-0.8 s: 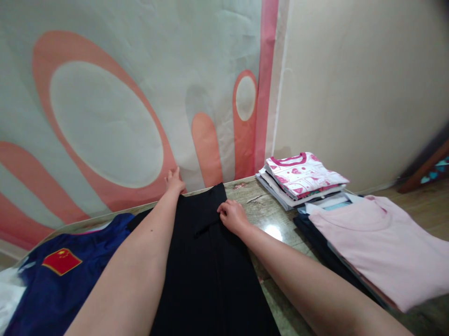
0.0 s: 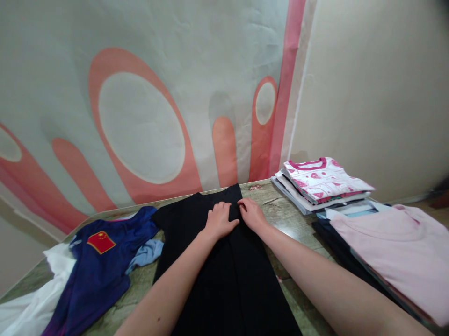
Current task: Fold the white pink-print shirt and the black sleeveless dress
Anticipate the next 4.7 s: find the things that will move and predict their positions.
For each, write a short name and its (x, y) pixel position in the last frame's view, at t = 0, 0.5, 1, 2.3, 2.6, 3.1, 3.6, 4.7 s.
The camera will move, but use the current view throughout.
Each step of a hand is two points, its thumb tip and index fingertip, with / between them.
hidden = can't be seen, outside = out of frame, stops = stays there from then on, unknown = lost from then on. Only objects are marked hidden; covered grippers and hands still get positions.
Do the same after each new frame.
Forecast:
black short-sleeved garment: (221, 259) (219, 263) (220, 263) (218, 261) (218, 264) (218, 266) (219, 268) (220, 265)
left hand: (236, 218)/(231, 205) (204, 207)/(206, 208) (201, 209)/(198, 199) (198, 205)/(199, 206) stops
right hand: (243, 207)/(238, 205) (242, 207)/(238, 206) (242, 210)/(237, 208) (225, 192)/(223, 192) (224, 192)/(224, 192) (226, 193)/(225, 193) (227, 190)/(226, 190) (224, 228)/(216, 229)

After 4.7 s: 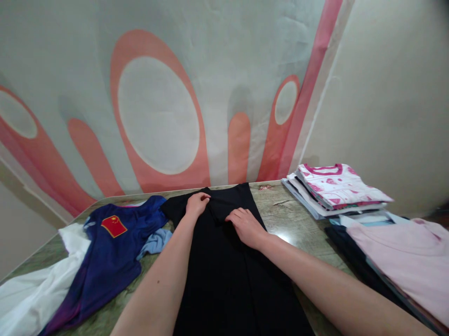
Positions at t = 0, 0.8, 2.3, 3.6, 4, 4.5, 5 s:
left hand: (208, 200)/(210, 198) (207, 198)/(212, 197) (233, 212)/(236, 202) (227, 204)/(227, 195) (236, 211)/(231, 199) unknown
right hand: (235, 223)/(227, 223) (235, 225)/(225, 227) (239, 220)/(227, 220) (248, 215)/(238, 212) (249, 207)/(247, 201) (247, 195)/(248, 187) (244, 202)/(241, 192)

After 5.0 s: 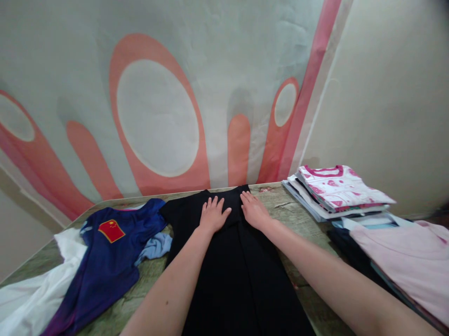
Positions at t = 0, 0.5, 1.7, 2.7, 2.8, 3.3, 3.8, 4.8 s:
black short-sleeved garment: (228, 259) (226, 258) (233, 249) (226, 253) (229, 257) (231, 262) stops
left hand: (229, 209)/(223, 199) (220, 201)/(216, 198) (249, 184)/(244, 184) (220, 187)/(218, 192) (217, 193)/(214, 196) (214, 202)/(211, 200) unknown
right hand: (244, 204)/(241, 195) (256, 203)/(247, 201) (251, 224)/(247, 225) (254, 225)/(247, 226) (255, 225)/(248, 227) (245, 231)/(236, 217) (245, 232)/(234, 220) (243, 233)/(225, 227)

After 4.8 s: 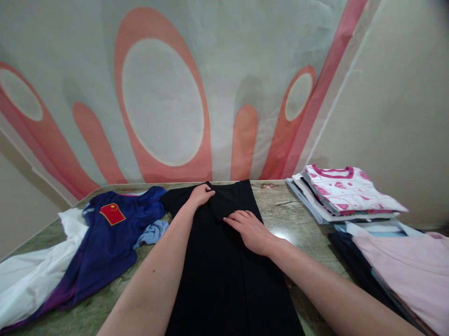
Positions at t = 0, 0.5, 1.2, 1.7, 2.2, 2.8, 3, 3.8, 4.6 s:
black short-sleeved garment: (227, 257) (226, 255) (226, 252) (225, 252) (224, 249) (225, 246) (226, 245) (226, 251) (225, 253)
left hand: (215, 193)/(212, 194) (223, 193)/(220, 189) (239, 202)/(243, 201) (240, 203)/(243, 196) (231, 186)/(243, 183) (241, 182)/(242, 185) (238, 182)/(240, 181) (226, 205)/(222, 207) (223, 205)/(222, 206)
right hand: (240, 228)/(223, 220) (242, 226)/(226, 220) (257, 210)/(248, 204) (254, 214)/(243, 213) (257, 212)/(246, 211) (255, 211)/(245, 211) (257, 211)/(247, 210) (255, 214)/(242, 209) (254, 215)/(242, 211)

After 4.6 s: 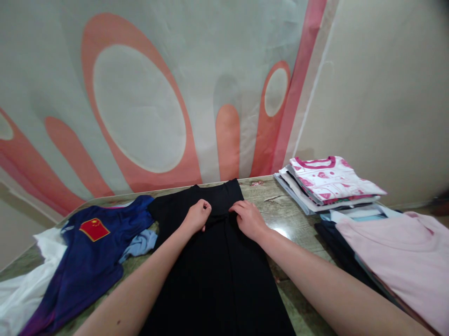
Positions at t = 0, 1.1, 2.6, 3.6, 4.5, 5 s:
left hand: (210, 208)/(210, 209) (219, 222)/(227, 208) (211, 219)/(211, 211) (216, 222)/(224, 212) (236, 229)/(234, 205) (207, 203)/(206, 198)
right hand: (241, 215)/(229, 212) (243, 215)/(231, 210) (233, 210)/(226, 210) (246, 203)/(239, 199) (243, 200)/(244, 191) (240, 203)/(235, 199)

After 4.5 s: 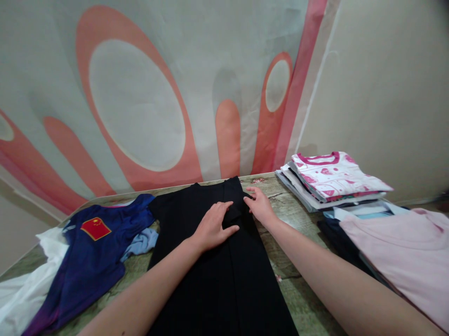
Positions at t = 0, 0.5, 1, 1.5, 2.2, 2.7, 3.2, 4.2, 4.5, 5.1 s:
left hand: (237, 227)/(235, 203) (207, 202)/(206, 196) (210, 195)/(207, 196) (199, 195)/(199, 192) (203, 195)/(199, 191) (207, 200)/(211, 185) (215, 194)/(208, 179) (217, 215)/(222, 209) (218, 230)/(220, 224) (216, 203)/(216, 205)
right hand: (244, 198)/(245, 188) (241, 201)/(236, 197) (241, 209)/(231, 210) (240, 208)/(230, 210) (227, 226)/(217, 227) (240, 208)/(229, 209) (242, 208)/(232, 207) (245, 193)/(240, 195) (243, 202)/(243, 201) (243, 205)/(238, 202)

